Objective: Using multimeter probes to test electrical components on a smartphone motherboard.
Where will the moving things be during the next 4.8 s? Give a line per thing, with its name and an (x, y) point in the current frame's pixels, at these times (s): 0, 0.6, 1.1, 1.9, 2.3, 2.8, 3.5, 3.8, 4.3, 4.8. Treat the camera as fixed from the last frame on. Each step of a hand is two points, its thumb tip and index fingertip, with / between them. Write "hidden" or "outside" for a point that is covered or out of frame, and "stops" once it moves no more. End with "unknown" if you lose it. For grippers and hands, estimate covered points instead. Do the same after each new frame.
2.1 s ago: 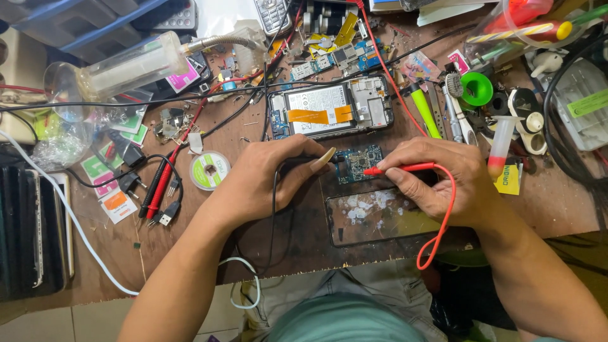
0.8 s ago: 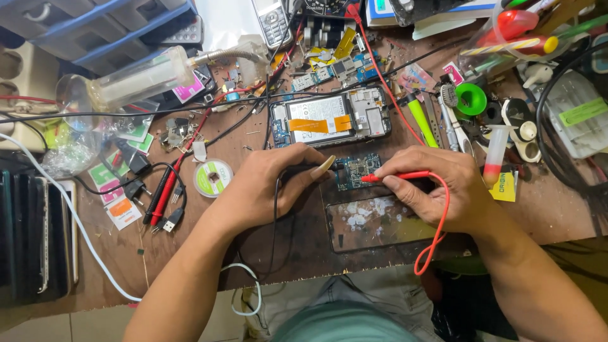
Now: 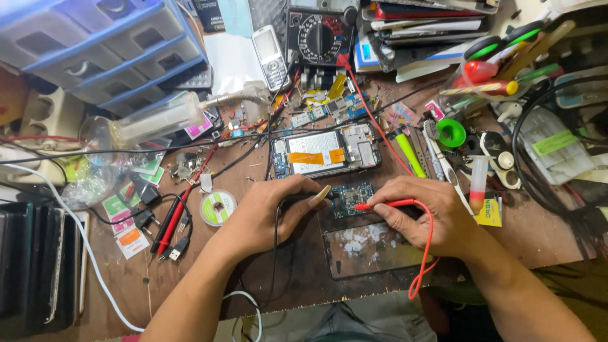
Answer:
right hand: (378, 206)/(372, 206) (375, 206)/(369, 204) (378, 210)/(373, 205) (383, 206)/(379, 202) (382, 202)/(378, 199) (380, 201)/(376, 198) stops

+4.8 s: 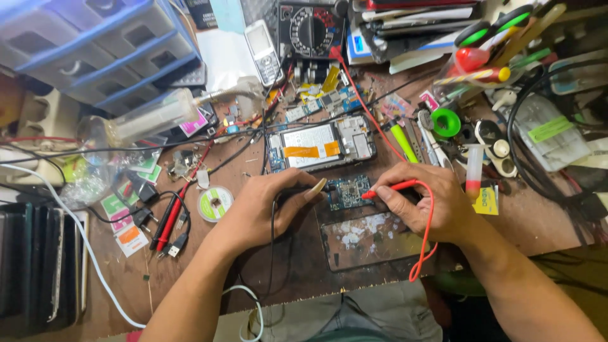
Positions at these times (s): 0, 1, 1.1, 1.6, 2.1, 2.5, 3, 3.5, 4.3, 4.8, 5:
red multimeter probe: (390, 188) (391, 188) (391, 188) (389, 188) (388, 187) (388, 188) (388, 188) (392, 191) (391, 192) (383, 200) (382, 202)
right hand: (380, 187)/(378, 191) (381, 185)/(378, 189) (380, 184)/(378, 190) (381, 185)/(378, 189) (379, 187)/(376, 191) (379, 187)/(378, 191) (379, 186)/(377, 189) (373, 193)/(382, 190) (372, 194)/(368, 194) (363, 202)/(357, 200) (362, 204)/(355, 202)

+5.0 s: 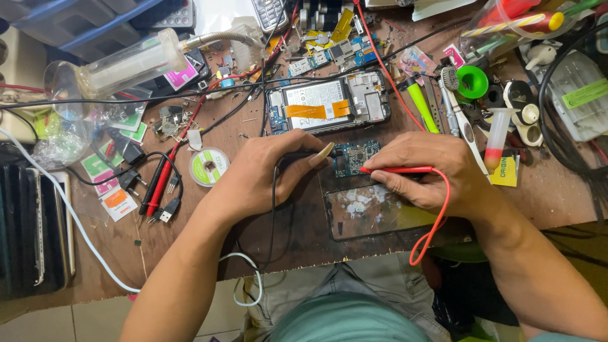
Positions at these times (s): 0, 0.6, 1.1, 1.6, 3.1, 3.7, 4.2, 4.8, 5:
red multimeter probe: (397, 170) (397, 170) (396, 168) (411, 160) stops
black multimeter probe: (305, 154) (305, 155) (305, 153) (306, 155) (305, 156) (308, 166) stops
left hand: (319, 155)/(328, 150) (321, 155)/(328, 150) (320, 156)/(328, 150) (318, 156)/(328, 151) (319, 157)/(329, 151) (324, 167)/(333, 160) stops
right hand: (374, 172)/(366, 170) (375, 173)/(367, 171) (374, 172)/(366, 170) (388, 161)/(384, 161) (383, 164)/(379, 162) stops

